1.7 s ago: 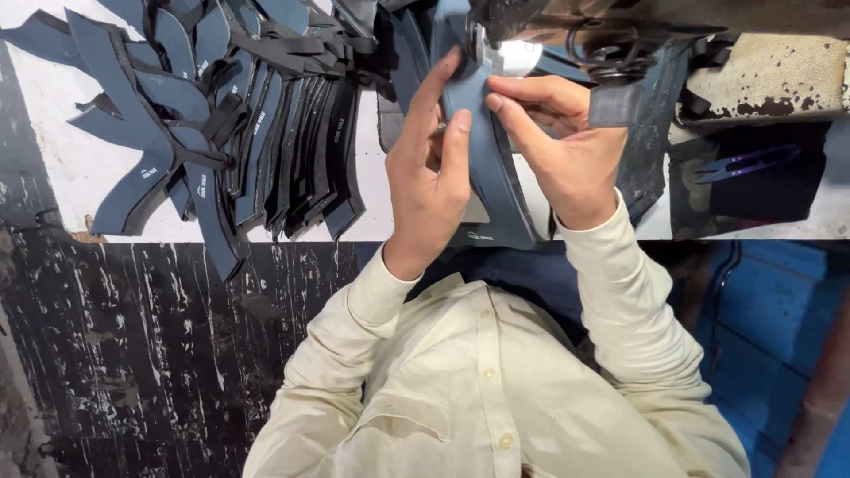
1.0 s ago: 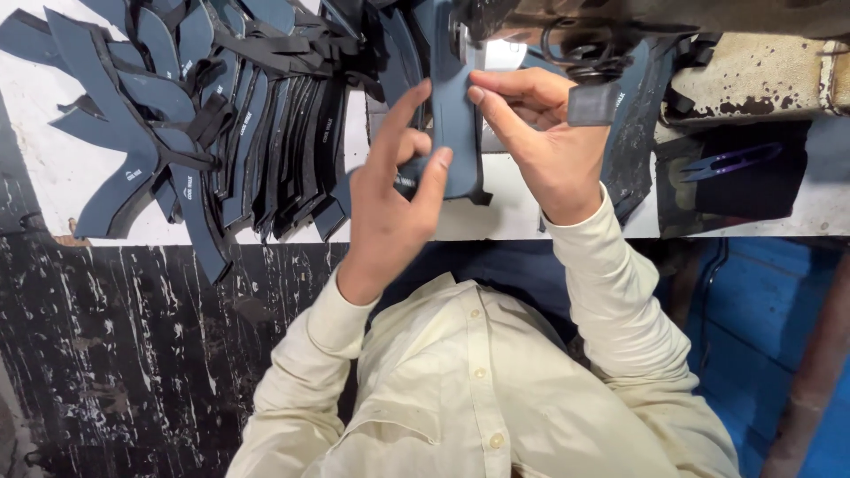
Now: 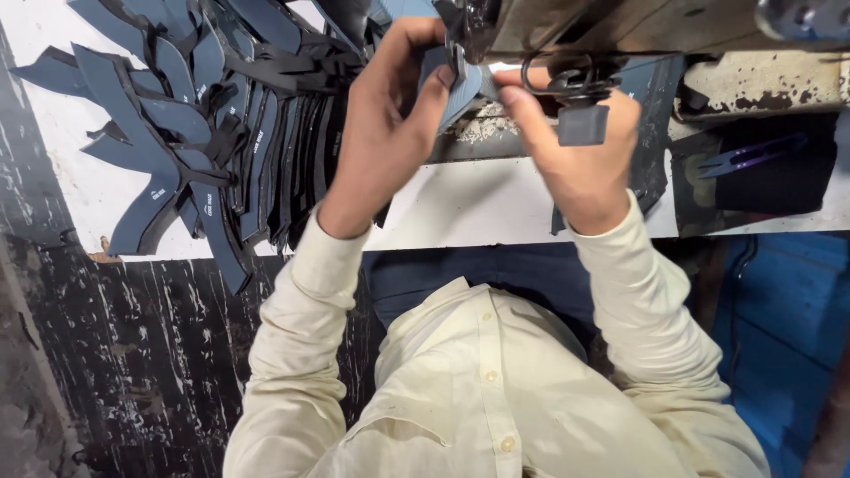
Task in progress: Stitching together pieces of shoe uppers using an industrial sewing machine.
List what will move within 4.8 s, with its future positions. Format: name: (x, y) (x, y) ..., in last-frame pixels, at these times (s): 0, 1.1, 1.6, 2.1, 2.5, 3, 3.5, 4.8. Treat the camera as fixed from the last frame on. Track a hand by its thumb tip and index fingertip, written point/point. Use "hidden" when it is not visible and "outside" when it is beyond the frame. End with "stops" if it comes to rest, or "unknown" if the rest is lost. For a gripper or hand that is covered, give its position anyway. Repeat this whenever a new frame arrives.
blue V-shaped shoe upper: (458, 86) (442, 85) (436, 98) (431, 113) (432, 115) (437, 118) (435, 100) (389, 70)
blue V-shaped shoe upper: (648, 113) (648, 113) (648, 113) (648, 113) (648, 113) (648, 113) (648, 113) (553, 105)
left hand: (450, 71)/(445, 30) (440, 76)/(441, 39) (449, 78)/(445, 62) (441, 112)/(434, 74) (453, 171)/(412, 113) (455, 175)/(411, 113) (438, 161)/(405, 97) (395, 69)/(373, 38)

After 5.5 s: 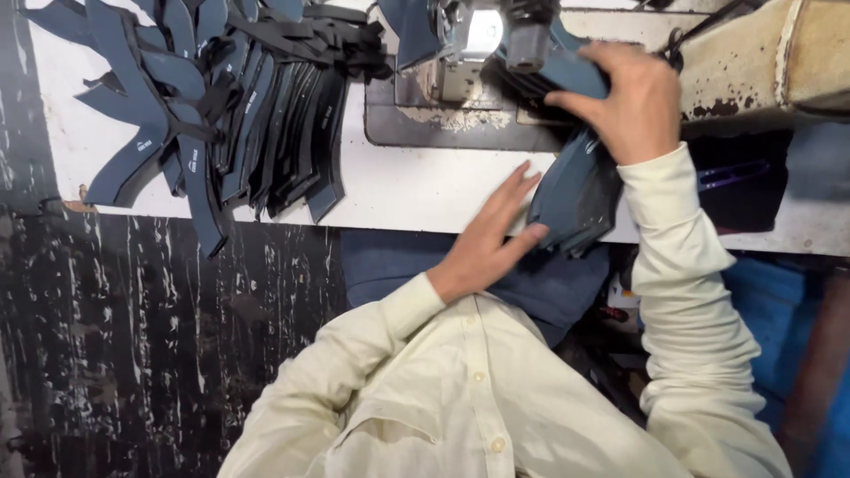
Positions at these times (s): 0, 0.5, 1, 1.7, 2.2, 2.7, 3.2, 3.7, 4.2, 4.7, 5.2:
blue V-shaped shoe upper: (584, 82) (482, 146) (459, 143) (448, 105) (445, 72) outside (469, 10) (453, 15) outside (448, 31) (454, 44)
left hand: (541, 231)/(534, 170) (471, 147)/(442, 79) (442, 87)/(425, 35) (439, 143)/(414, 72) (433, 91)/(416, 24) outside (452, 19)/outside (448, 23)/outside (450, 13)/outside (454, 49)/(448, 11) (460, 121)/(422, 64)
right hand: (554, 102)/(588, 52) (495, 182)/(530, 190) (472, 74)/(470, 51) (472, 65)/(468, 45) (473, 60)/(471, 41) (479, 54)/(478, 36) (740, 137)/(743, 117) unknown

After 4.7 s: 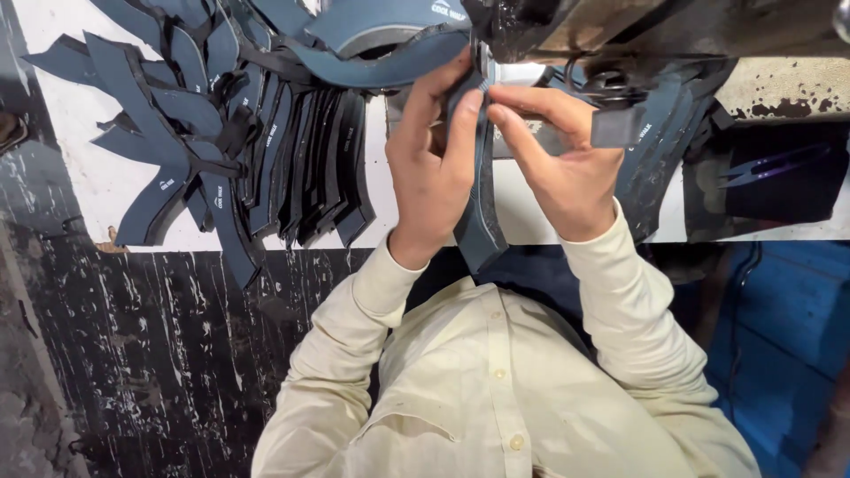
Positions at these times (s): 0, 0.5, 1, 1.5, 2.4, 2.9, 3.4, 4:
blue V-shaped shoe upper: (467, 93) (473, 104) (476, 95) (450, 49) (444, 61) (444, 61) hidden hidden
blue V-shaped shoe upper: (657, 106) (657, 106) (657, 106) (616, 91) (511, 209) (493, 224) (495, 192) (477, 165)
left hand: (473, 97)/(465, 56) (483, 170)/(440, 116) (465, 147)/(427, 76) (439, 71)/(436, 11) (512, 202)/(520, 164) (468, 153)/(458, 103) (471, 103)/(452, 56) (463, 186)/(439, 125)
right hand: (505, 111)/(506, 87) (497, 104)/(496, 82) (498, 97)/(501, 77) (594, 90)/(620, 48) (532, 248)/(539, 244) (511, 128)/(519, 90) (499, 103)/(496, 80) (497, 103)/(495, 82)

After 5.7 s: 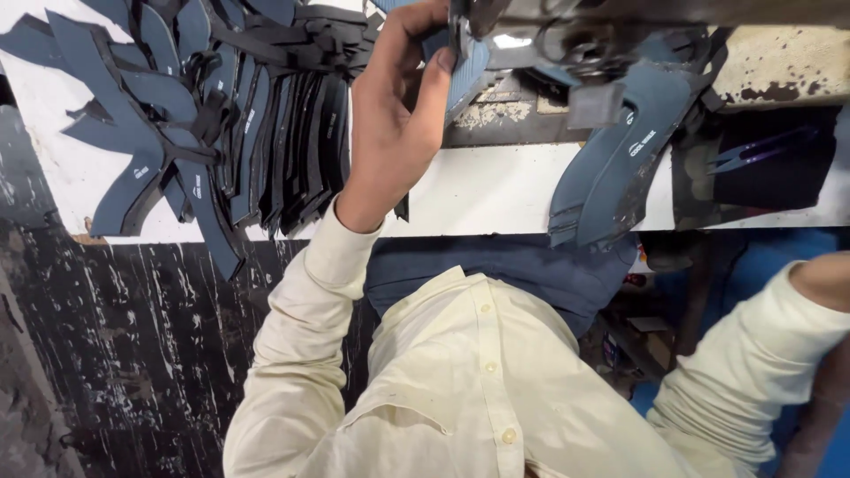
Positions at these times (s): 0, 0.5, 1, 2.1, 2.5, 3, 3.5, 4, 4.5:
blue V-shaped shoe upper: (460, 69) (463, 75) (446, 43) (461, 105) (459, 100) (454, 50) (447, 51) stops
blue V-shaped shoe upper: (657, 100) (657, 100) (657, 100) (657, 100) (657, 100) (657, 100) (675, 97) (504, 213) (476, 212)
left hand: (449, 54)/(454, 21) (451, 66)/(454, 30) (460, 52)/(470, 16) (466, 156)/(419, 95) (464, 172)/(424, 103) (442, 67)/outside (418, 97)/(416, 64) (477, 193)/(485, 172) (439, 166)/(415, 135)

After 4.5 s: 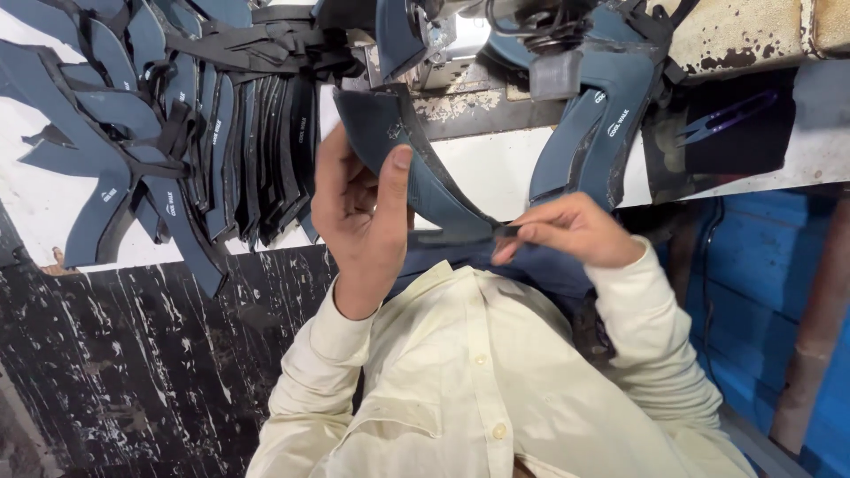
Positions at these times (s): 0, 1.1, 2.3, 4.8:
blue V-shaped shoe upper: (445, 199) (451, 160) (419, 90) (396, 52)
left hand: (403, 154)/(375, 123) (419, 87)/(389, 38) (403, 76)/(371, 11) (403, 50)/(362, 59)
right hand: (527, 232)/(507, 240) (447, 82)/(441, 58) (447, 75)/(444, 52) (802, 183)/(807, 152)

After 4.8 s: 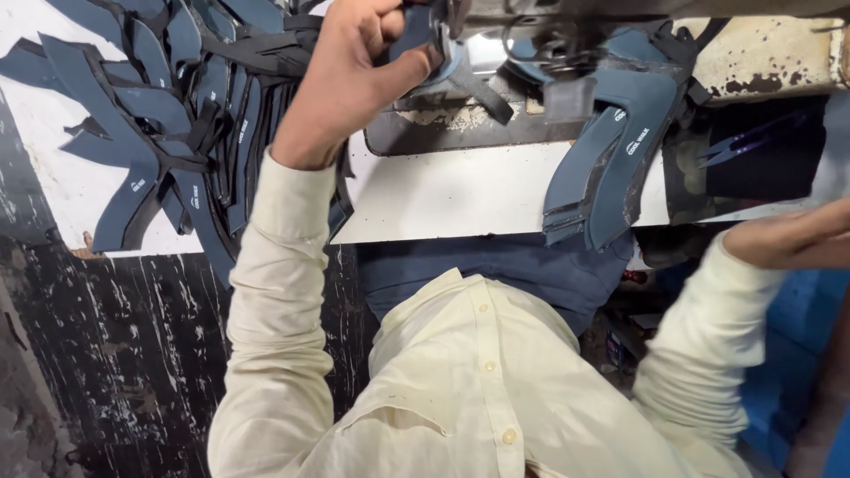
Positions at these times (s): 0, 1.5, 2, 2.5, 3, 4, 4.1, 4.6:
blue V-shaped shoe upper: (428, 53) (440, 88) (430, 35) (423, 49) (423, 49) hidden hidden hidden
blue V-shaped shoe upper: (648, 100) (648, 100) (648, 100) (667, 115) (499, 173) (476, 189) (474, 183) (452, 142)
left hand: (432, 53)/(393, 59) (451, 150)/(406, 83) (422, 55)/outside (354, 120)/(363, 135) (437, 168)/(436, 112) (451, 122)/(430, 71) (446, 109)/(424, 59) (442, 149)/(405, 84)
right hand: (824, 205)/(831, 174) (472, 87)/(467, 67) (496, 95)/(496, 72) (652, 128)/(682, 91) (482, 192)/(524, 163) (478, 101)/(475, 78) (475, 96)/(471, 72) (474, 91)/(470, 69)

